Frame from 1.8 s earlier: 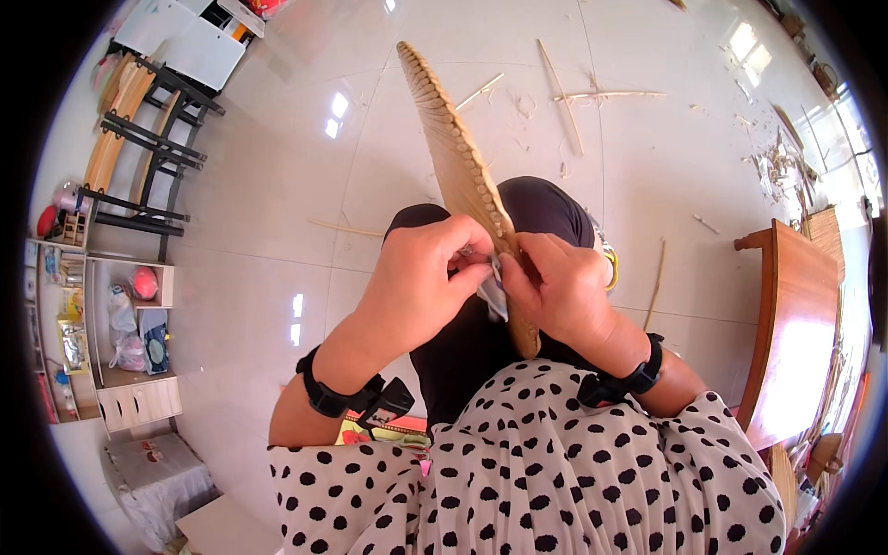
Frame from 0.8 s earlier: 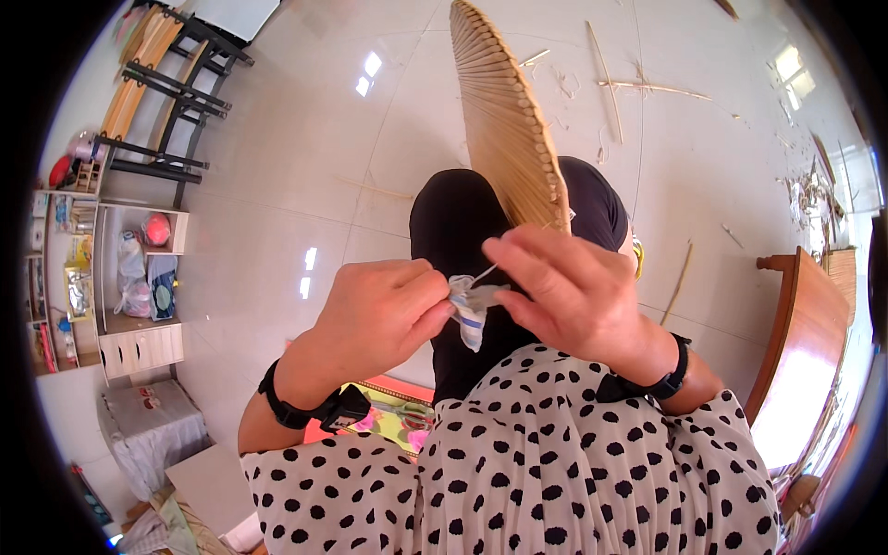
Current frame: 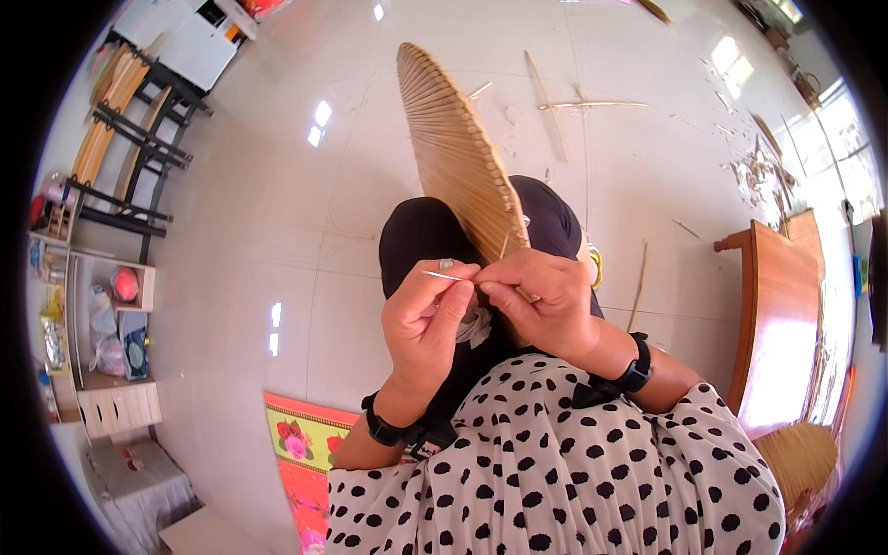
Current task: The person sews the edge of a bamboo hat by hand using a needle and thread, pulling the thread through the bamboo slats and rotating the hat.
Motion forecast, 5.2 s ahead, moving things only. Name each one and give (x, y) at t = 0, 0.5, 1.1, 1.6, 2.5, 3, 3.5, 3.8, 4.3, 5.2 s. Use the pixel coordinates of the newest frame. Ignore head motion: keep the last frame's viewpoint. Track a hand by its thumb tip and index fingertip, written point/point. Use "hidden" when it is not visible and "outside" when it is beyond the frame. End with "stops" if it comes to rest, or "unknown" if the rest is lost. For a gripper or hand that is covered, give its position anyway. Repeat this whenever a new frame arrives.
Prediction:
sewing needle with white thread: (447, 276) (388, 288) (435, 233) (407, 275) (389, 262) (473, 254) (507, 249) (509, 246) (508, 247) (482, 250)
left hand: (465, 285)/(468, 270) (349, 267)/(354, 266) (446, 262)/(448, 249) (482, 281)/(485, 287) (467, 248)/(476, 265) (450, 265)/(450, 249) (489, 271)/(489, 249) (487, 269)/(489, 248) (485, 270)/(487, 249) (459, 262)/(466, 246)
right hand: (483, 287)/(481, 277) (497, 257)/(519, 235) (491, 271)/(516, 251) (509, 266)/(529, 245) (528, 243)/(537, 224) (540, 243)/(554, 224) (538, 243)/(553, 226) (536, 246)/(552, 227) (534, 247)/(550, 228) (502, 264)/(518, 235)

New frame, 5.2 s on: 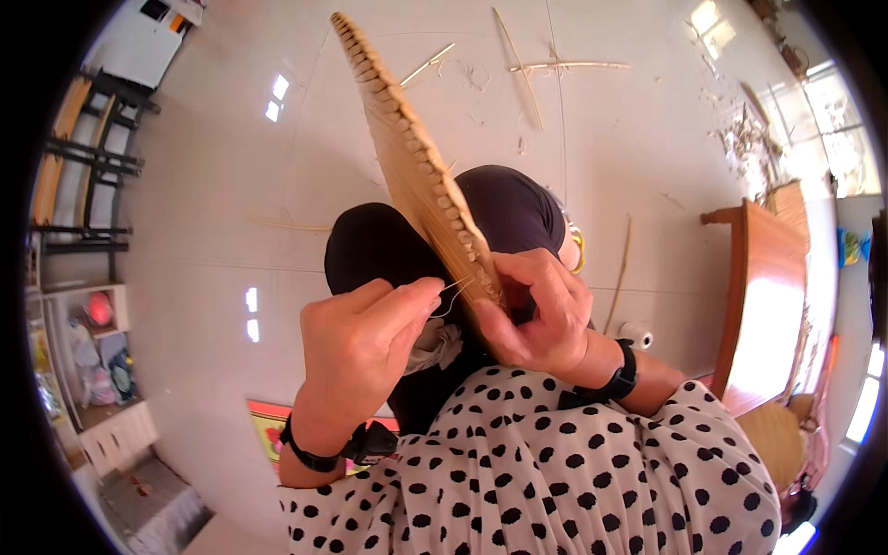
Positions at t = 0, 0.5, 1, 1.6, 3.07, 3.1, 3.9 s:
woven bamboo hat: (419, 173) (414, 160) (401, 170) (375, 188) (376, 180) (375, 181) (389, 180)
sewing needle with white thread: (452, 284) (435, 294) (382, 326) (367, 349) (400, 319) (400, 318) hidden
left hand: (426, 300)/(432, 282) (391, 319)/(410, 293) (355, 345)/(365, 324) (351, 361)/(357, 341) (381, 323)/(377, 318) (380, 324)/(377, 319) (409, 301)/(385, 294)
right hand: (478, 294)/(497, 262) (462, 325)/(488, 279) (429, 355)/(454, 306) (416, 370)/(430, 317) (426, 344)/(438, 292) (427, 344)/(438, 292) (437, 335)/(446, 284)

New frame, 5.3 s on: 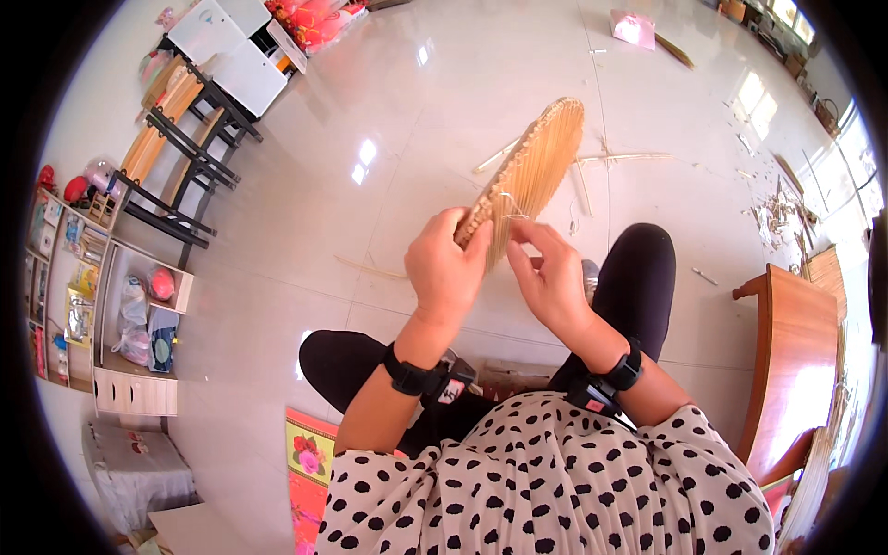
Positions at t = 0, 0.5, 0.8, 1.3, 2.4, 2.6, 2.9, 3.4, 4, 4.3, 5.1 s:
woven bamboo hat: (524, 178) (523, 216) (515, 226) (511, 243) (467, 213) (466, 209) (486, 205) (474, 230) (440, 235) (440, 235) (466, 230)
sewing needle with white thread: (512, 212) (522, 243) (522, 243) (522, 243) hidden hidden (465, 288) (453, 320) (461, 343) (463, 354) (356, 327)
small striped white cloth: (466, 329) (466, 329) (466, 329) (466, 329) (477, 276) (477, 283) (462, 304) (461, 339) (423, 350) (461, 364) (454, 359)
left hand: (489, 225)/(473, 223) (541, 294)/(542, 258) (530, 268)/(533, 246) (426, 314)/(422, 303) (469, 278)/(459, 269) (462, 281)/(448, 277) (431, 306)/(417, 305) (436, 339)/(420, 340) (404, 347)/(399, 340) (459, 369)/(453, 347) (331, 307)/(338, 314)
right hand: (511, 249)/(514, 228) (538, 245)/(555, 234) (547, 249)/(558, 248) (542, 257)/(553, 246) (480, 290)/(495, 262) (479, 293)/(495, 262) (505, 281)/(519, 265) (500, 299)/(474, 269) (498, 338)/(484, 329) (494, 343)/(484, 333) (492, 294)/(501, 253)

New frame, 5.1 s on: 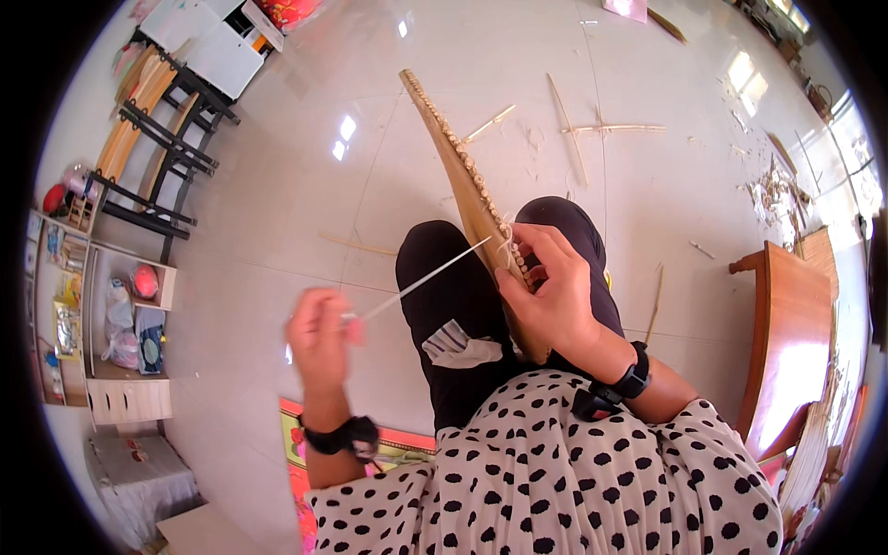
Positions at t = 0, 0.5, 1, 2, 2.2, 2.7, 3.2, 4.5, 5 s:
woven bamboo hat: (472, 201) (437, 195) (467, 180) (460, 182) (462, 173) (466, 171) (474, 167) (464, 175) (466, 174)
sewing needle with white thread: (350, 318) (377, 272) (437, 308) (443, 302) (431, 296) (449, 278) (470, 289) hidden (476, 250)
left hand: (320, 296)/(328, 303) (395, 286)/(393, 275) (440, 306)/(441, 308) (433, 297)/(424, 306) (431, 284)/(428, 284) (464, 290)/(462, 280) (478, 287)/(484, 268) (460, 275)/(487, 239) (448, 271)/(478, 235)
right hand: (501, 272)/(509, 226) (479, 297)/(483, 245) (489, 297)/(496, 240) (496, 306)/(494, 245) (506, 299)/(501, 239) (511, 284)/(509, 227) (503, 289)/(506, 235) (493, 309)/(491, 244) (497, 308)/(495, 240)

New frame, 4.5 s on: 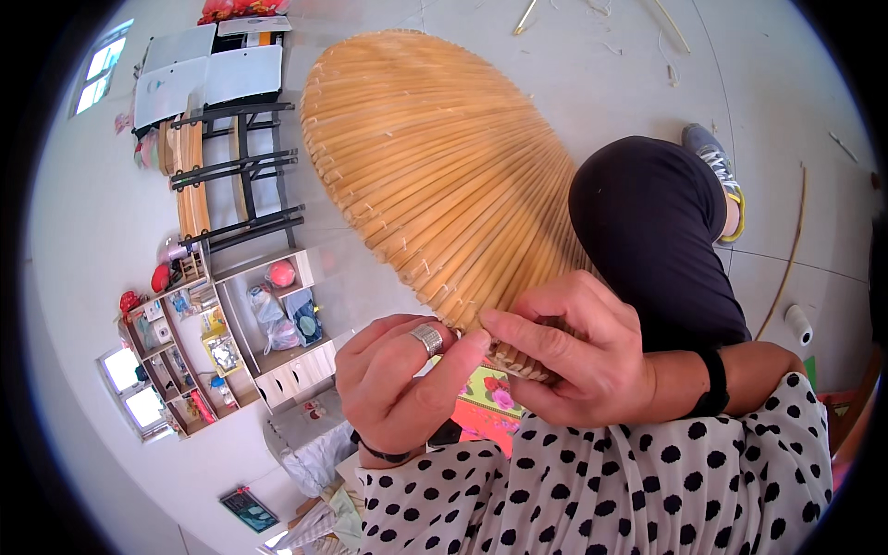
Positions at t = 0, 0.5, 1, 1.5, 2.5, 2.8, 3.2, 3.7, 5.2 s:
woven bamboo hat: (451, 187) (451, 188) (442, 197) (493, 207) (527, 174) (527, 174) (522, 176) (503, 184) (432, 217)
sewing needle with white thread: hidden (461, 349) (353, 369) (510, 316) (528, 308) (531, 309) (537, 307) (522, 315) (460, 344)
left hand: (467, 354)/(475, 330) (450, 356)/(453, 339) (334, 367)/(335, 360) (488, 317)/(477, 316) (525, 329)/(510, 326) (528, 332)/(509, 329) (527, 323)/(514, 308) (515, 336)/(504, 323) (449, 358)/(444, 347)
right hand: (531, 364)/(495, 317) (535, 362)/(495, 315) (550, 340)/(507, 302) (591, 309)/(565, 253) (632, 297)/(623, 225) (629, 299)/(622, 225) (626, 301)/(618, 227) (603, 310)/(592, 243) (509, 367)/(479, 307)

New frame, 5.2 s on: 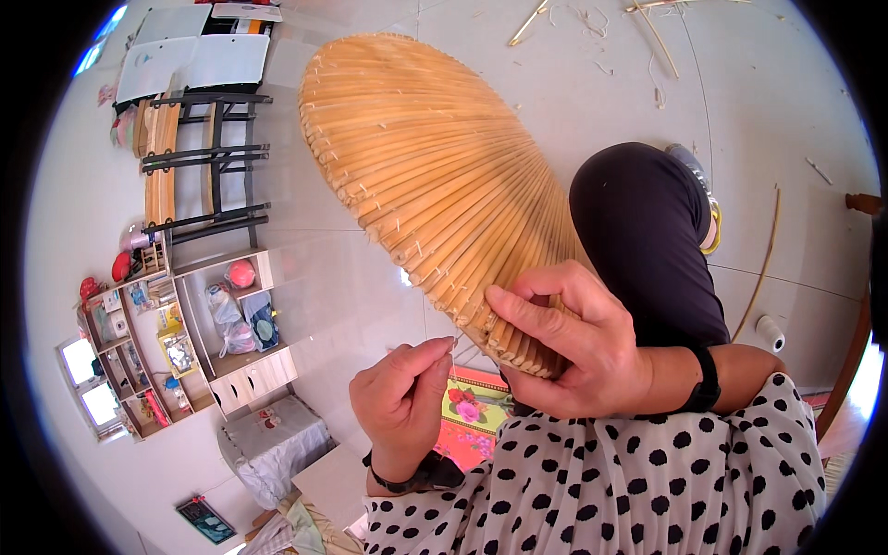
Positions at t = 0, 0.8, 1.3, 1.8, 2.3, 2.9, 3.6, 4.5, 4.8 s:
woven bamboo hat: (447, 194) (447, 192) (449, 192) (453, 186) (454, 183) (453, 183) (452, 188) (461, 175) (459, 175)
sewing needle with white thread: (458, 339) (458, 329) (455, 331) (460, 324) (463, 319) stops
left hand: (445, 354)/(441, 340) (451, 335)/(445, 322) (439, 344)/(440, 334) (443, 332)/(444, 324) (446, 326)/(448, 317) (448, 326)/(447, 314) (441, 334)/(444, 325) (448, 324)/(450, 316) (444, 324)/(447, 316)
right hand: (515, 361)/(496, 290) (519, 359)/(493, 287) (525, 358)/(495, 287) (528, 356)/(502, 284) (531, 354)/(506, 281) (532, 349)/(504, 282) (529, 355)/(502, 285) (536, 349)/(511, 275) (534, 344)/(508, 277)

